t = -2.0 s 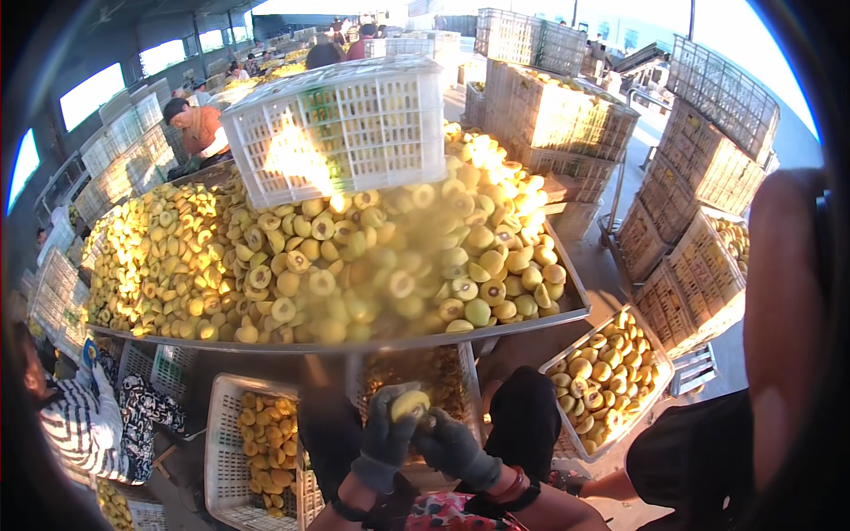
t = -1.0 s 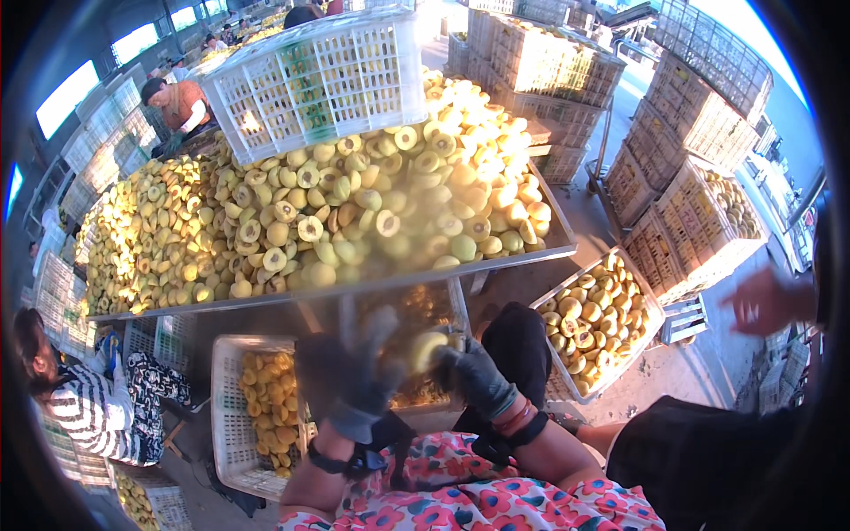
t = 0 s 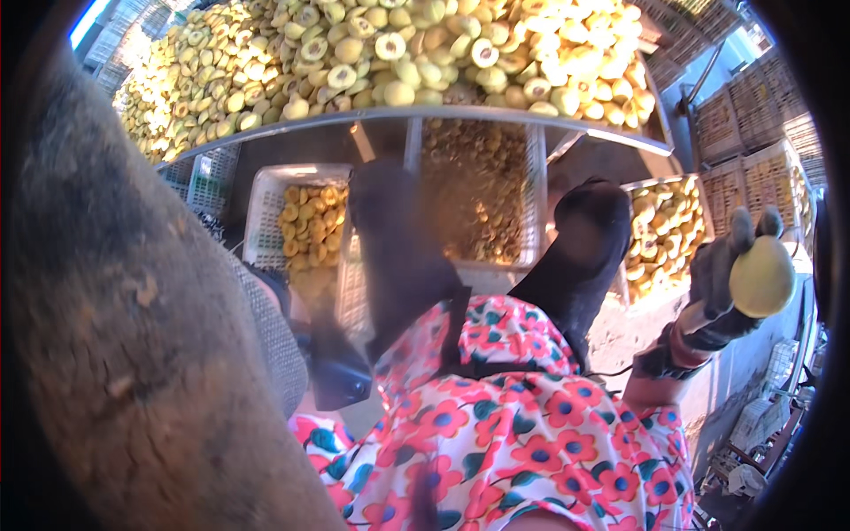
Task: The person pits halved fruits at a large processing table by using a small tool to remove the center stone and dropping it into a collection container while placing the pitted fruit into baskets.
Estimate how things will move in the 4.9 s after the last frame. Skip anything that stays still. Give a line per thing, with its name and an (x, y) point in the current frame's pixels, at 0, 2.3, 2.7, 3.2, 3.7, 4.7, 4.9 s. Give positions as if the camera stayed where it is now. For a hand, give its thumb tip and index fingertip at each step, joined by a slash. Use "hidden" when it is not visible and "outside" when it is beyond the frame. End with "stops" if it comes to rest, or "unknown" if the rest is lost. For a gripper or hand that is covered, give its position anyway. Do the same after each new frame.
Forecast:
small metal pitting tool: hidden hidden (589, 202) (530, 230) (501, 222) (503, 216) hidden
yellow peach half: (761, 276) hidden (546, 214) (473, 192) (488, 192) (493, 188) (493, 187)

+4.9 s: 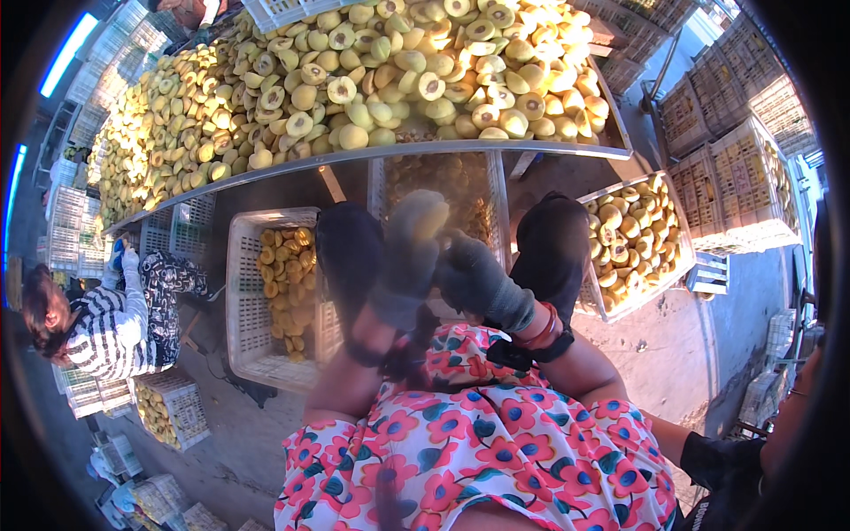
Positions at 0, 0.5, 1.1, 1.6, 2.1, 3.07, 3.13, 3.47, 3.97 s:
small metal pitting tool: hidden hidden hidden hidden hidden (436, 249) (445, 244) (454, 214) (459, 229)
yellow peach half: (428, 218) (432, 218) (427, 221) (426, 232) (431, 230) (359, 202) (342, 207) hidden hidden
left hand: (440, 248)/(433, 201) (452, 248)/(443, 200) (388, 222)/(434, 205) (367, 227)/(432, 216) (378, 220)/(441, 215) (304, 180)/(363, 177) (292, 192)/(341, 182) (258, 264)/(246, 266) (374, 130)/(364, 105)
right hand: (431, 267)/(423, 249) (435, 265)/(431, 256) (430, 271)/(421, 252) (429, 286)/(417, 276) (422, 281)/(417, 279) (432, 273)/(431, 269) (435, 260)/(436, 260) (445, 234)/(449, 232) (456, 237)/(459, 235)

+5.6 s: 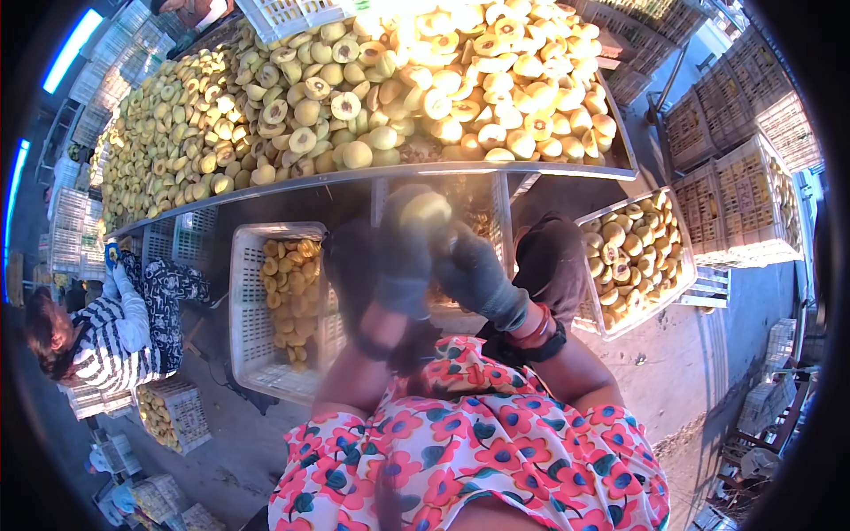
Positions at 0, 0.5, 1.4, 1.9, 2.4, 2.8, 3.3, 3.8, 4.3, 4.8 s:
small metal pitting tool: hidden hidden (430, 264) (447, 239) (456, 235) hidden hidden hidden hidden hidden
yellow peach half: (425, 212) (429, 216) (391, 219) hidden hidden hidden hidden hidden hidden hidden
yellow peach half: (356, 154) (356, 154) (356, 154) (358, 152) (370, 155) (411, 209) (422, 229) (419, 241) (267, 170) hidden
left hand: (435, 221)/(424, 194) (443, 222)/(430, 196) (381, 213)/(380, 204) (368, 160)/(341, 148) (379, 161)/(353, 148) (385, 213)/(417, 199) (388, 222)/(421, 206) (364, 216)/(418, 212) (284, 178)/(267, 175) (446, 110)/(422, 108)
right hand: (432, 258)/(435, 243) (430, 263)/(433, 243) (428, 280)/(435, 283) (437, 252)/(445, 259) (440, 256)/(441, 256) (427, 254)/(434, 227) (426, 273)/(430, 261) (415, 305)/(407, 294) (441, 271)/(442, 256) (462, 256)/(466, 249)

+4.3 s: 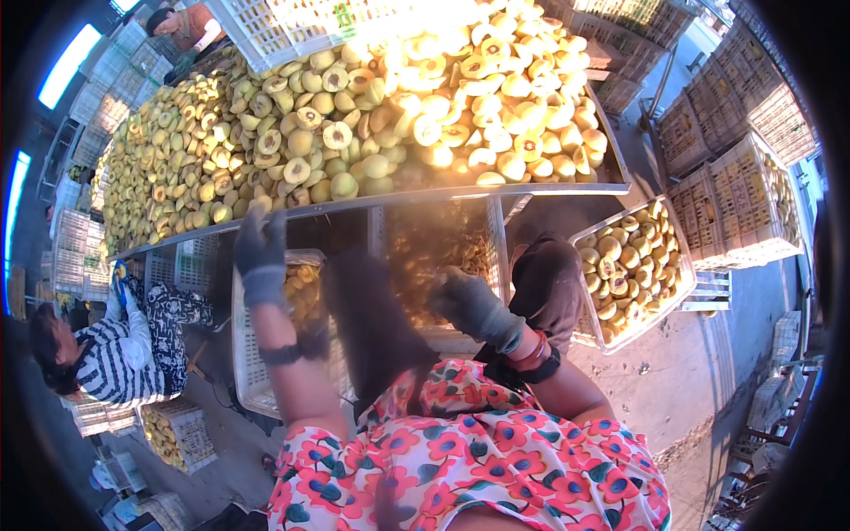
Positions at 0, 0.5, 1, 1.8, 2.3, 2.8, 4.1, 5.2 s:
yellow peach half: hidden hidden (424, 176) (422, 246) (422, 251) (426, 255) hidden hidden
yellow peach half: hidden hidden hidden hidden hidden hidden (407, 162) (431, 246)
left hand: (278, 212)/(262, 208) (435, 135)/(412, 134) (430, 171)/(430, 170) (424, 262)/(424, 228) (431, 265)/(425, 234) (434, 266)/(431, 235) (421, 177)/(404, 146) (447, 265)/(430, 230)
right hand: (435, 298)/(435, 283) (455, 282)/(459, 276) (460, 258)/(471, 254) (431, 290)/(432, 277) (431, 302)/(421, 286) (421, 314)/(411, 298) (444, 290)/(451, 289) (434, 289)/(431, 272)

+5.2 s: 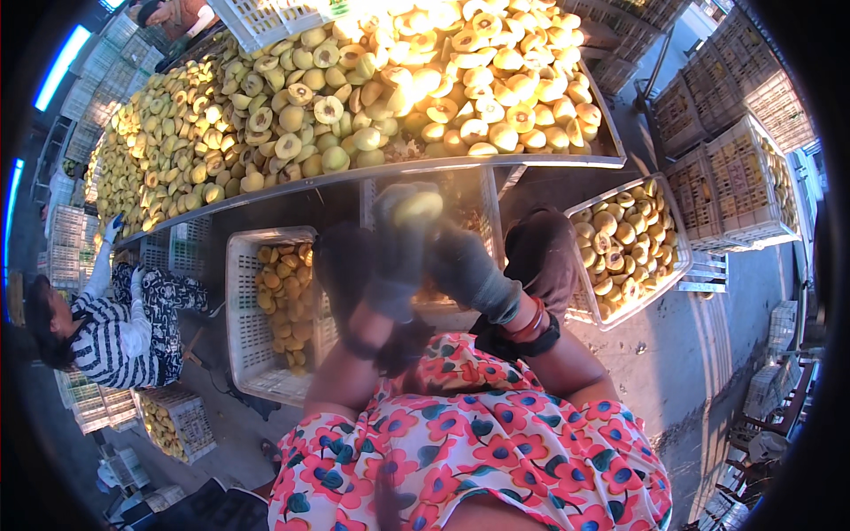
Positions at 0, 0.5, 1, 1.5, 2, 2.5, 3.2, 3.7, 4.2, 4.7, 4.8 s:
small metal pitting tool: hidden hidden hidden hidden hidden (476, 214) (472, 238) hidden hidden hidden hidden
yellow peach half: (418, 207) (394, 223) hidden hidden hidden hidden hidden hidden hidden hidden hidden
yellow peach half: hidden hidden hidden hidden (432, 164) (428, 211) (406, 212) (408, 213) (416, 221) stops
left hand: (435, 225)/(417, 192) (389, 229)/(386, 202) (398, 137)/(384, 129) (448, 122)/(422, 105) (434, 171)/(423, 152) (431, 217)/(413, 198) (419, 216)/(394, 197) (419, 223)/(407, 193) (437, 241)/(413, 195) stops
right hand: (423, 252)/(420, 236) (421, 285)/(409, 280) (431, 269)/(437, 266) (450, 253)/(459, 251) (452, 232)/(453, 234) (446, 224)/(457, 214) (450, 236)/(458, 221) (423, 253)/(433, 244) (415, 264)/(420, 247) (422, 252)/(419, 227) (417, 266)/(411, 236)

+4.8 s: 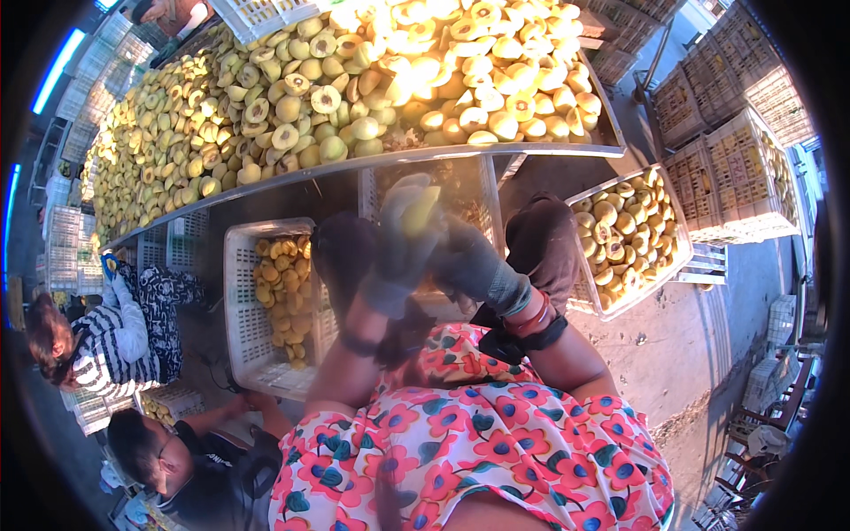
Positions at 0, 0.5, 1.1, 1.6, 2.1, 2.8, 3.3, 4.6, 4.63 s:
yellow peach half: (421, 208) (421, 209) (415, 212) (415, 212) (407, 220) (305, 242) hidden hidden hidden
yellow peach half: (365, 127) (365, 127) (365, 127) (365, 127) (365, 127) (365, 127) (366, 125) (409, 216) (411, 218)
left hand: (441, 235)/(418, 187) (445, 241)/(424, 192) (442, 244)/(419, 192) (434, 238)/(414, 192) (421, 235)/(409, 201) (289, 227)/(299, 226) (380, 134)/(360, 114) (392, 217)/(412, 190) (394, 218)/(414, 191)
right hand: (421, 255)/(415, 223) (420, 252)/(421, 223) (413, 253)/(407, 215) (416, 254)/(410, 231) (417, 273)/(404, 258) (411, 294)/(403, 284) (426, 285)/(429, 289) (408, 258)/(407, 239) (408, 262)/(405, 244)

